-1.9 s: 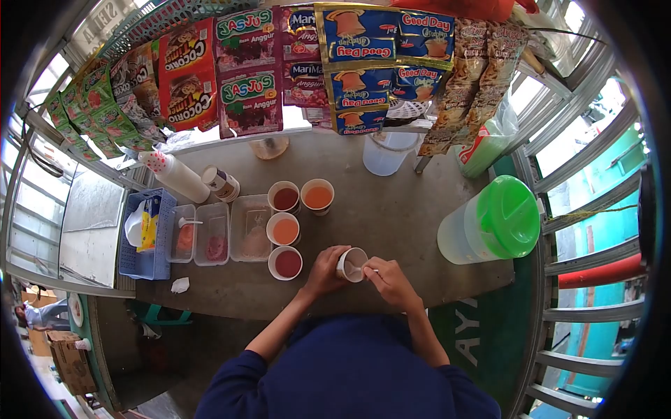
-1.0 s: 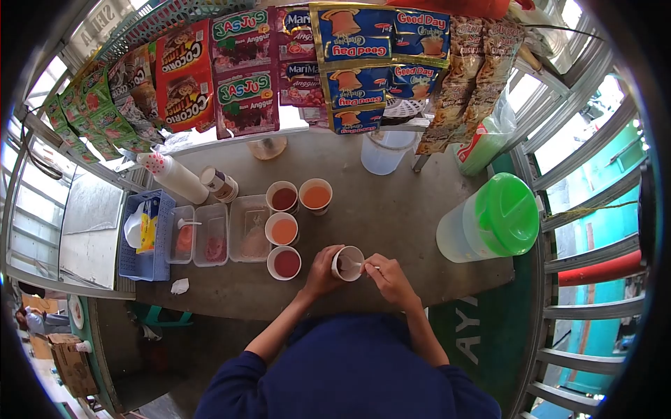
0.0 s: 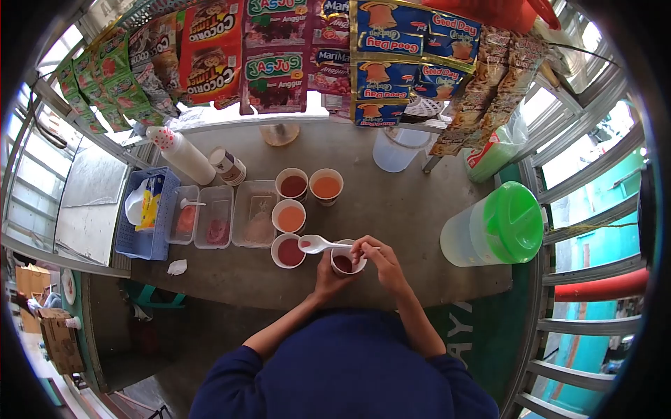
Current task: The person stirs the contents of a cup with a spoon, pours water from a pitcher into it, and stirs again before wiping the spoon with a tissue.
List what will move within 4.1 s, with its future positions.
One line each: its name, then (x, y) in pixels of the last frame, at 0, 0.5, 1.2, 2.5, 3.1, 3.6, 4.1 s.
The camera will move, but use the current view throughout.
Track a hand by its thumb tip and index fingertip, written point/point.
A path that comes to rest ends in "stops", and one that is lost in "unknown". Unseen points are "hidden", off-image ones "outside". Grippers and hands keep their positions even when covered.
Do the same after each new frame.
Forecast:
white paper cup: (347, 259) (343, 267) hidden (342, 272) (355, 263) stops
white plastic spoon: (329, 245) (307, 246) (301, 248) (309, 243) (375, 260) (363, 263) (364, 267)
right hand: (367, 243)/(354, 252) (340, 254)/(329, 258) (322, 259)/(314, 259) (332, 258)/(322, 256) (418, 246)/(402, 260) (370, 260)/(368, 269) (373, 261)/(371, 271)

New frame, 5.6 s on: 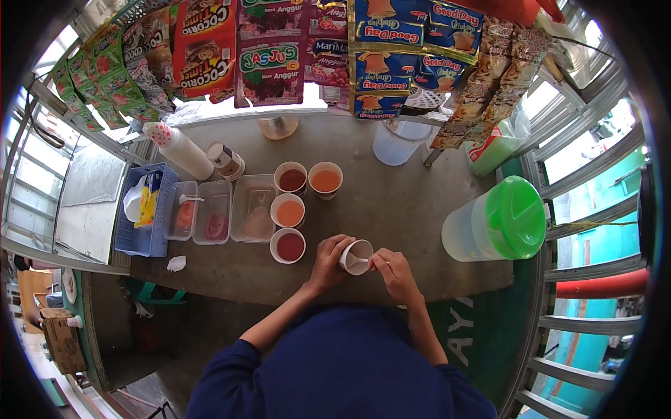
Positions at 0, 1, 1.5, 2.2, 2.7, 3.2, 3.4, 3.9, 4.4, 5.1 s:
white paper cup: (356, 258) (351, 254) (353, 250) (382, 268) (387, 271) (385, 271) (385, 271) (381, 274) (378, 275) (376, 276)
white plastic spoon: (364, 261) (361, 250) (366, 250) (393, 274) (395, 279) (396, 279) (398, 282) (388, 281) stops
clear pitcher with green lid: (495, 221) (495, 221) (495, 221) (497, 231) (474, 246) (461, 251) (459, 252) (450, 253) (446, 253) (446, 257)
left hand: (354, 266)/(352, 239) (353, 260)/(345, 234) (366, 264)/(348, 231) (384, 283)/(387, 250) (386, 288)/(391, 251) (386, 290)/(392, 252) (386, 289)/(393, 253) (382, 292)/(390, 253) (381, 293)/(386, 254) (381, 291)/(385, 257)
right hand: (376, 257)/(372, 267) (374, 266)/(368, 266) (476, 263)/(484, 258) (539, 236)/(529, 222) (504, 254)/(508, 212) (486, 265)/(491, 217) (481, 266)/(486, 218) (463, 272)/(472, 222) stops

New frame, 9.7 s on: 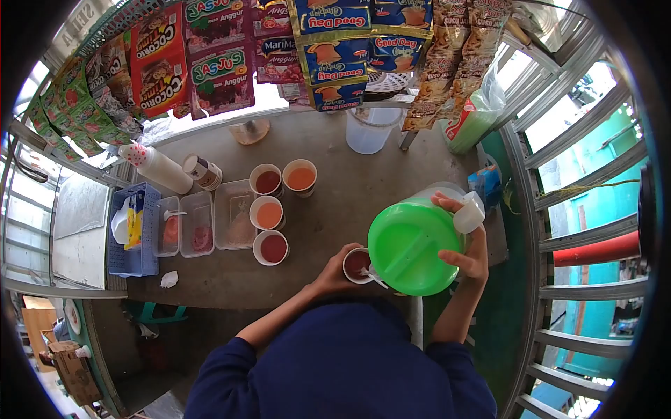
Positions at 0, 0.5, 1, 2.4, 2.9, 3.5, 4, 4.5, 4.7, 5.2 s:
white paper cup: (359, 266) (367, 261) (394, 242) (303, 209) stops
white plastic spoon: (372, 275) (381, 272) (408, 255) (318, 200) (309, 205) (309, 203) (312, 213) (304, 208) (306, 209) (310, 212)
clear pitcher with green lid: (420, 243) (433, 237) (467, 216) (475, 199) stops
left hand: (368, 282)/(363, 247) (375, 278)/(371, 242) (401, 263)/(395, 224) (324, 212)/(287, 207) (324, 217)/(295, 210) (321, 216)/(294, 209) (326, 228)/(292, 218) (337, 255)/(308, 231) stops
right hand: (441, 257)/(443, 201) (464, 242)/(461, 189) (506, 209)/(497, 174) (334, 208)/(339, 185) (321, 203)/(316, 202) (320, 207)/(315, 205) (322, 212)/(319, 212) (316, 211)/(311, 208) (317, 212)/(313, 210) (320, 210)/(318, 210)

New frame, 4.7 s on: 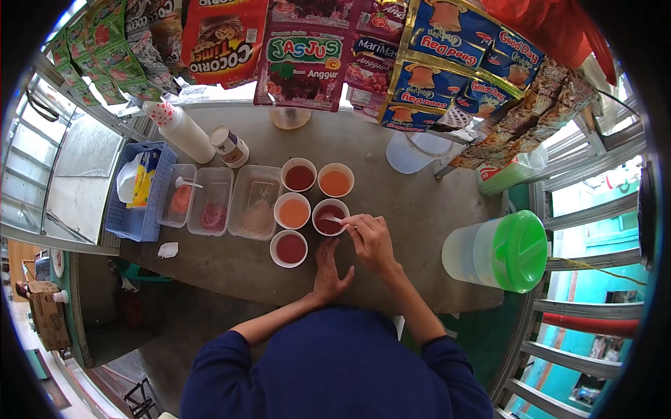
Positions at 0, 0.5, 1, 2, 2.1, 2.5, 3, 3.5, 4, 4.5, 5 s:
left hand: (352, 269)/(334, 240) (351, 268)/(334, 239) (351, 268)/(335, 239) (363, 297)/(360, 300) stops
right hand: (348, 226)/(344, 223) (352, 225)/(349, 224) (348, 229)/(344, 225) (347, 232)/(344, 228) (348, 232)/(347, 230) (345, 232)/(341, 229) (346, 232)/(343, 230) (356, 223)/(353, 221) (375, 209)/(364, 211) (384, 209)/(370, 210) (358, 231)/(352, 230)

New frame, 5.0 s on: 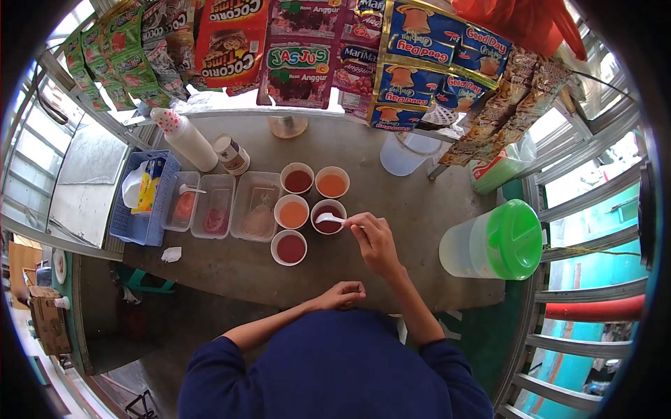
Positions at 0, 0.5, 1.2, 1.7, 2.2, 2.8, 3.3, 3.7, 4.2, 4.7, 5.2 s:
white plastic spoon: (337, 219) (341, 229) (366, 222) (210, 238) (190, 275) (205, 318) (178, 322) (139, 287) (128, 276) (121, 271) (122, 265)
crumpled white tissue: (171, 253) (171, 253) (171, 255) (180, 260) (192, 279) (188, 332) (172, 333) (134, 298) (123, 285) (115, 277) (114, 271)
left hand: (364, 295)/(361, 299) (343, 295)/(342, 298) (166, 253)/(160, 252) (180, 259)/(174, 257) (181, 277)/(185, 271) (179, 323)/(186, 314) (165, 326)/(175, 318) (128, 291)/(139, 286) (119, 277)/(130, 276) (111, 266)/(122, 267) (109, 263)/(123, 262)
right hand: (353, 225)/(348, 225) (365, 237)/(360, 234) (396, 248)/(388, 237) (243, 254)/(235, 245) (214, 276)/(208, 274) (224, 309)/(220, 310) (178, 297)/(181, 303) (137, 262)/(142, 270) (129, 254)/(132, 260) (125, 251)/(127, 257) (127, 249)/(130, 253)

